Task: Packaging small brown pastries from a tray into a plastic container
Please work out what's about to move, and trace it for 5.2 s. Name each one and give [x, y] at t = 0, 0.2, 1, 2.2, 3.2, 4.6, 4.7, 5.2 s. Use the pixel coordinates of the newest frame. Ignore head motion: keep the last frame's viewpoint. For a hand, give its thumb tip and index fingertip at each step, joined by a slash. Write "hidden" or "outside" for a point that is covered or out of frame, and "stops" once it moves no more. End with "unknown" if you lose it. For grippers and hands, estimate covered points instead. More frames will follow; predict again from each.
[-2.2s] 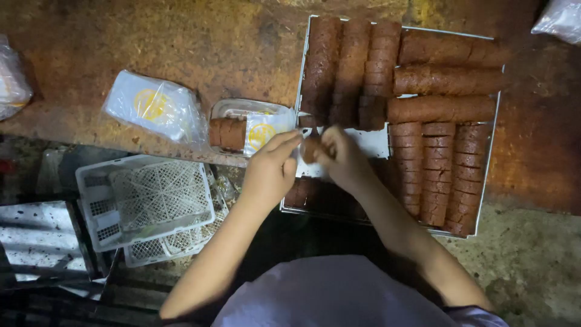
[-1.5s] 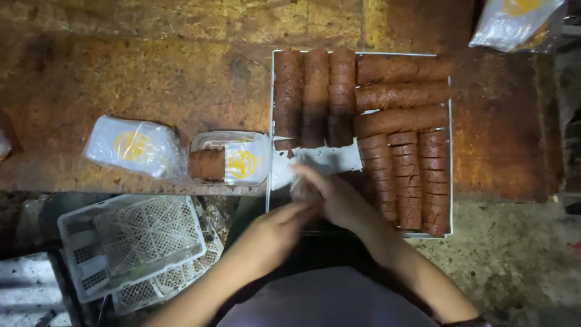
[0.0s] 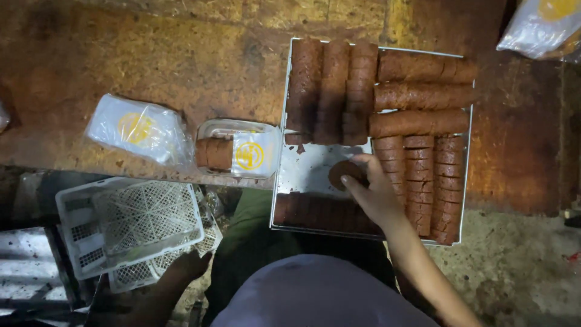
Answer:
brown pastry slice: [346, 174] [341, 168] [354, 159] [346, 201] hidden hidden hidden hidden
brown pastry slice: hidden hidden hidden hidden [346, 180] [346, 183] [365, 72] hidden
brown pastry slice: hidden hidden hidden hidden hidden hidden [337, 181] [322, 162]
clear bag with yellow logo: [251, 155] [251, 155] [255, 151] [338, 178] hidden hidden hidden hidden
clear bag with yellow logo: hidden hidden hidden [254, 157] [257, 154] [345, 187] [383, 90] hidden
clear bag with yellow logo: hidden hidden hidden hidden hidden [252, 156] [252, 156] [264, 155]
left hand: [220, 245]/[202, 245] [228, 228]/[242, 235] [274, 169]/[280, 163] [324, 214]/[343, 202] [278, 176]/[283, 170] [319, 192]/[329, 183] [280, 172]/[288, 162] [277, 174]/[292, 159]
right hand: [346, 179]/[352, 161] [343, 179]/[347, 160] [356, 171]/[370, 160] [355, 203]/[342, 169] [349, 191]/[352, 175] [369, 177]/[362, 156] [397, 153]/[416, 115] [324, 174]/[341, 155]

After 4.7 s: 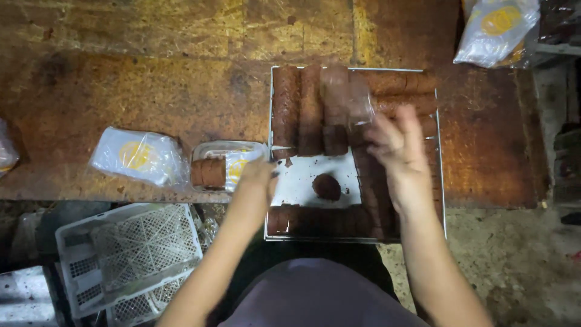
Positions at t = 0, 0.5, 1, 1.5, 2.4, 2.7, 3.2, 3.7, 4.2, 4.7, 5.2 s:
brown pastry slice: [326, 187] [310, 170] [307, 184] [336, 194] hidden hidden hidden hidden hidden hidden hidden
brown pastry slice: hidden hidden hidden hidden [341, 154] [308, 177] [322, 186] hidden hidden hidden hidden
brown pastry slice: hidden hidden hidden hidden [303, 169] [303, 169] [303, 169] [295, 174] [298, 180] hidden hidden
clear bag with yellow logo: [243, 168] [255, 166] [292, 165] [324, 178] hidden hidden hidden hidden hidden hidden hidden
clear bag with yellow logo: hidden hidden hidden [244, 169] [248, 168] [301, 166] [317, 180] hidden hidden hidden hidden
clear bag with yellow logo: hidden hidden hidden hidden hidden [242, 170] [242, 170] [241, 166] [278, 161] hidden hidden
clear bag with yellow logo: hidden hidden hidden hidden hidden hidden hidden hidden [237, 171] [246, 165] [252, 162]
left hand: [272, 182]/[279, 174] [267, 182]/[281, 168] [295, 185]/[302, 159] [326, 214]/[340, 200] [281, 182]/[287, 169] [305, 186]/[320, 166] [305, 197]/[315, 187] [261, 172]/[264, 170] [286, 183]/[296, 159] [263, 179]/[261, 171] [261, 182]/[268, 168]
right hand: [372, 154]/[384, 118] [312, 180]/[326, 162] [303, 196]/[298, 169] [345, 182]/[334, 161] [330, 169]/[333, 144] [310, 188]/[319, 172] [336, 164]/[324, 155] [298, 182]/[311, 176] [294, 192]/[292, 174] [358, 150]/[382, 118] [293, 179]/[303, 160]

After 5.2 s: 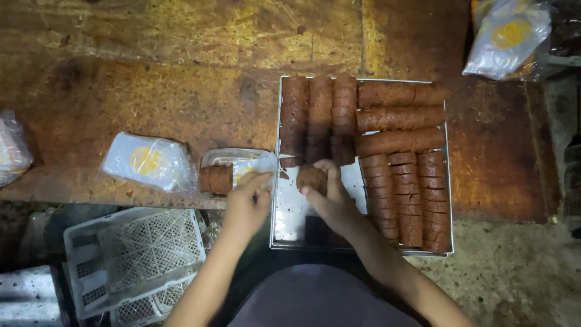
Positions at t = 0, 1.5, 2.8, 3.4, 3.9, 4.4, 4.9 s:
brown pastry slice: hidden hidden hidden hidden [305, 189] [361, 139] hidden
brown pastry slice: hidden hidden hidden hidden [303, 227] [303, 227] [300, 201]
clear bag with yellow logo: hidden [254, 172] [291, 174] hidden hidden hidden hidden
clear bag with yellow logo: hidden hidden [249, 181] [253, 173] [302, 179] [351, 130] hidden
left hand: [267, 191]/[274, 178] [266, 189]/[264, 191] [291, 197]/[300, 174] [265, 187]/[265, 187] [300, 199]/[308, 174] [278, 193]/[283, 186] [271, 199]/[278, 187]
right hand: [299, 189]/[309, 170] [353, 201]/[339, 181] [296, 201]/[293, 182] [328, 225]/[312, 203] [307, 202]/[311, 191] [371, 172]/[379, 155] [304, 218]/[314, 199]

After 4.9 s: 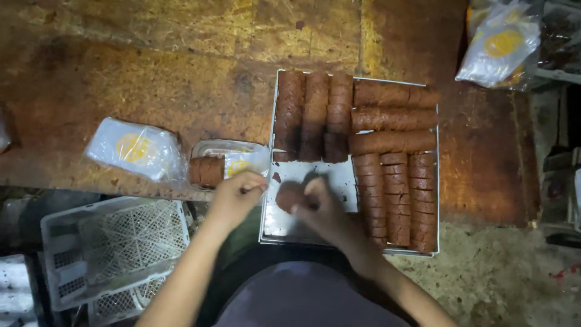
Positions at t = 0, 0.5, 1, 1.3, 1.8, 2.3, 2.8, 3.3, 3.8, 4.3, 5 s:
brown pastry slice: [291, 196] [301, 192] [303, 186] [310, 191] hidden hidden hidden hidden hidden hidden hidden
brown pastry slice: hidden hidden hidden hidden hidden hidden [320, 177] [327, 195] hidden hidden hidden
brown pastry slice: hidden hidden hidden hidden hidden hidden [323, 226] [323, 226] [323, 226] [298, 188] hidden
clear bag with yellow logo: [250, 167] [292, 173] [296, 171] [298, 168] [326, 180] hidden hidden hidden hidden hidden hidden
clear bag with yellow logo: hidden [243, 175] [243, 175] [243, 175] [243, 175] [248, 165] [245, 168] [312, 172] hidden hidden hidden
clear bag with yellow logo: hidden hidden hidden hidden hidden hidden hidden [243, 173] [250, 165] [304, 179] hidden
left hand: [262, 192]/[270, 181] [286, 191]/[294, 164] [296, 190]/[306, 166] [307, 191]/[317, 168] [322, 208]/[329, 182] [261, 191]/[260, 176] [261, 183]/[269, 177] [310, 221]/[323, 194] [258, 178]/[255, 177] [294, 197]/[304, 172] [262, 191]/[259, 179]
right hand: [295, 213]/[305, 195] [303, 208]/[293, 192] [307, 197]/[301, 185] [306, 190]/[307, 178] [316, 188]/[318, 187] [345, 196]/[344, 165] [322, 187]/[331, 167] [321, 202]/[324, 170] [324, 214]/[328, 195] [296, 201]/[294, 187] [382, 217]/[361, 198]

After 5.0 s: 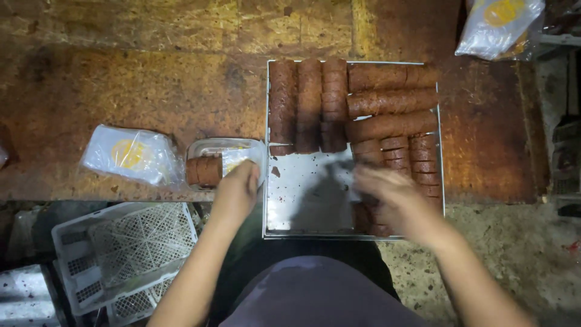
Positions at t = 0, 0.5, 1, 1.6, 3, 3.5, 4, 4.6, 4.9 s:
brown pastry slice: hidden hidden hidden hidden hidden hidden [332, 143] [325, 173] hidden
clear bag with yellow logo: [243, 162] [290, 176] [308, 159] hidden hidden hidden hidden hidden hidden
clear bag with yellow logo: hidden [240, 170] [240, 170] [239, 164] [311, 178] [342, 169] hidden hidden hidden
clear bag with yellow logo: hidden hidden hidden hidden [237, 169] [237, 169] [241, 161] [310, 164] hidden
left hand: [262, 186]/[258, 174] [298, 199]/[313, 177] [309, 193]/[316, 171] [263, 181]/[259, 181] [336, 205]/[339, 200] [281, 179]/[289, 166] [252, 178]/[256, 172] [312, 197]/[324, 183] [262, 178]/[261, 169]
right hand: [385, 204]/[362, 186] [331, 190]/[342, 169] [319, 203]/[316, 177] [347, 154]/[348, 135] [332, 172]/[313, 169] [358, 186]/[356, 178] [334, 153]/[338, 139] [319, 179]/[323, 155] [358, 130]/[365, 101]

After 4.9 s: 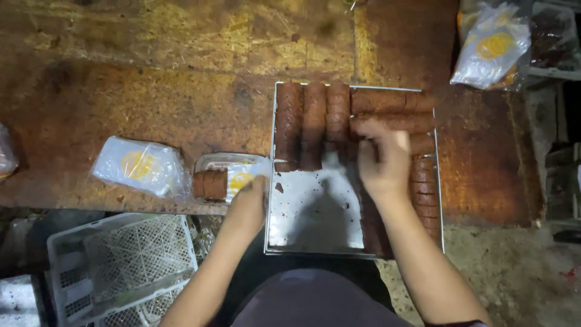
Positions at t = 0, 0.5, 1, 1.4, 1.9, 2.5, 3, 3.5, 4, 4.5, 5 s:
brown pastry slice: hidden [342, 150] [327, 184] hidden hidden hidden hidden hidden hidden hidden hidden
curved pastry strip: hidden hidden hidden hidden [292, 184] [316, 211] [318, 201] [318, 201] [304, 197] [316, 216] [316, 216]
clear bag with yellow logo: [246, 180] [252, 176] [320, 172] hidden hidden hidden hidden hidden hidden hidden hidden
clear bag with yellow logo: hidden hidden [247, 182] [251, 175] [280, 175] [293, 203] [277, 194] [273, 199] [279, 194] [283, 193] [289, 191]
left hand: [267, 191]/[266, 183] [273, 190]/[278, 180] [312, 203]/[325, 187] [264, 195]/[261, 197] [282, 199]/[293, 173] [303, 221]/[313, 203] [276, 226]/[289, 204] [272, 226]/[286, 204] [279, 227]/[289, 208] stops
right hand: [361, 149]/[369, 123] [340, 163]/[351, 144] [316, 192]/[321, 170] [319, 166]/[324, 146] [298, 197]/[299, 190] [322, 219]/[313, 191] [338, 220]/[342, 202] [335, 199]/[330, 189] [310, 201]/[307, 192] [491, 261]/[487, 253] [341, 247]/[347, 236]

